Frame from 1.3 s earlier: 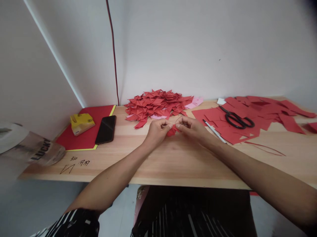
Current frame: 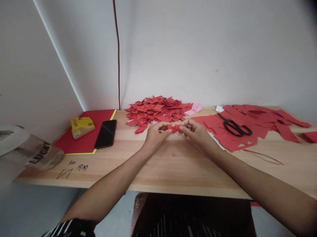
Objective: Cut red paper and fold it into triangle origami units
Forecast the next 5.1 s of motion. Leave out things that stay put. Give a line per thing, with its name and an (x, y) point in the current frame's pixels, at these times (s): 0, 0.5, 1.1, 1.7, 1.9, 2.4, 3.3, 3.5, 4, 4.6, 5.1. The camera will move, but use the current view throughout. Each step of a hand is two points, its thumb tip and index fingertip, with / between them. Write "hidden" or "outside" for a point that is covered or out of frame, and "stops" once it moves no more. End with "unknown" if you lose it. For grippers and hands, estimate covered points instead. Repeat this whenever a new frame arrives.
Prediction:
small folded red paper: (175, 129) (175, 127) (175, 127) (173, 127) (174, 128) (175, 130) (175, 134) (173, 134) (171, 137) (173, 136) (175, 134)
left hand: (172, 130)/(173, 125) (170, 128)/(169, 124) (176, 130)/(177, 128) (176, 131)/(173, 129) (175, 130)/(172, 130) (175, 130)/(173, 133) (175, 132)/(174, 134) (173, 132)/(173, 134) (172, 132)/(172, 133) (174, 130)/(172, 135) (171, 130)/(173, 136)
right hand: (179, 127)/(181, 128) (181, 126)/(182, 127) (182, 129)/(178, 130) (181, 129)/(176, 129) (179, 129)/(175, 127) (180, 131)/(174, 126) (178, 129)/(180, 134) (178, 131)/(176, 131) (178, 131)/(174, 130) (178, 131)/(174, 131) (178, 129)/(179, 134)

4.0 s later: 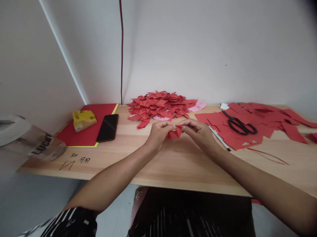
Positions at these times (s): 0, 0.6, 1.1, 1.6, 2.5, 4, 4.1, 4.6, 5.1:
small folded red paper: (175, 132) (176, 132) (179, 129) (180, 129) (179, 134) (179, 122) (180, 122) (176, 126) (173, 129)
left hand: (175, 127)/(176, 129) (178, 126)/(175, 131) (175, 125)/(177, 131) (175, 126)/(178, 131) (177, 130)/(178, 135) (171, 125)/(175, 124) (173, 125)/(175, 126) (176, 122)/(178, 125) (177, 124)/(176, 129)
right hand: (181, 127)/(178, 126) (182, 127)/(178, 127) (182, 125)/(183, 130) (183, 124)/(185, 131) (180, 130)/(181, 132) (186, 123)/(185, 123) (187, 123)/(185, 123) (183, 126)/(179, 127) (180, 131)/(172, 132)

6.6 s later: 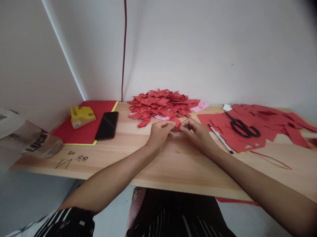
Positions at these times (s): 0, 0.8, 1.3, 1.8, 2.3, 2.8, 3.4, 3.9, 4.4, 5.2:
small folded red paper: (176, 124) (179, 124) (179, 124) (179, 125) (181, 126) (182, 125) (181, 127) (182, 126) (179, 126) (179, 125)
left hand: (176, 123)/(177, 128) (177, 130)/(179, 125) (180, 131)/(177, 134) (180, 131)/(177, 136) (181, 132)/(178, 136) (179, 133)/(177, 138) (180, 132)/(177, 136) (177, 135)/(177, 139) (179, 131)/(177, 136) (179, 131)/(181, 133)
right hand: (181, 128)/(182, 130) (180, 127)/(182, 129) (181, 128)/(184, 132) (183, 127)/(186, 135) (182, 130)/(187, 136) (181, 131)/(184, 135) (183, 133)/(188, 136) (182, 133)/(182, 134) (184, 132)/(185, 134) (184, 127)/(184, 129)

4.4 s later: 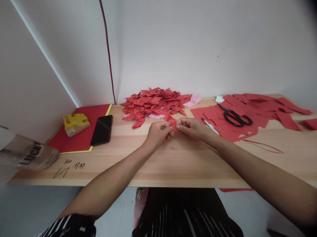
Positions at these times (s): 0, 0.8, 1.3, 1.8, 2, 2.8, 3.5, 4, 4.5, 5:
right hand: (177, 128)/(179, 130) (177, 124)/(177, 125) (176, 124)/(177, 125) (177, 122)/(177, 124) (177, 122)/(178, 125) (176, 124)/(178, 126) (176, 129)/(180, 132) (174, 129)/(180, 133) (174, 129)/(178, 132) (175, 130)/(177, 131)

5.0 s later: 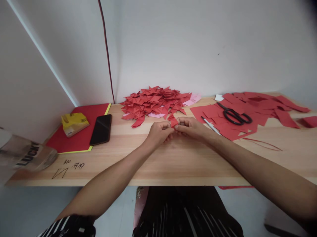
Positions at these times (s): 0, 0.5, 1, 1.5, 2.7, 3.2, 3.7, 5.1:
left hand: (173, 130)/(170, 134) (172, 127)/(168, 132) (174, 127)/(168, 131) (173, 127)/(168, 131) (174, 126)/(171, 128) (175, 126)/(171, 128) (172, 123)/(169, 126) (172, 125)/(171, 128)
right hand: (175, 129)/(177, 130) (174, 129)/(179, 131) (175, 129)/(179, 132) (176, 127)/(178, 133) (176, 127)/(178, 130) (177, 122)/(180, 124) (179, 121)/(176, 120) (177, 124)/(174, 125)

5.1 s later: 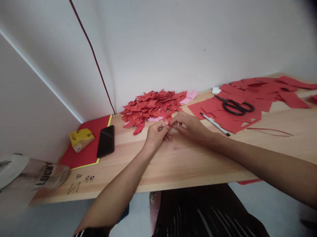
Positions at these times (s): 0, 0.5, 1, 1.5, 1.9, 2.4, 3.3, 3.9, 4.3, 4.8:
right hand: (175, 125)/(173, 127) (175, 126)/(171, 128) (175, 127)/(171, 128) (175, 127)/(171, 128) (175, 125)/(173, 125) (171, 125)/(174, 129) (175, 129)/(180, 132) (175, 128)/(180, 131) (174, 130)/(176, 134) (174, 130)/(174, 134)

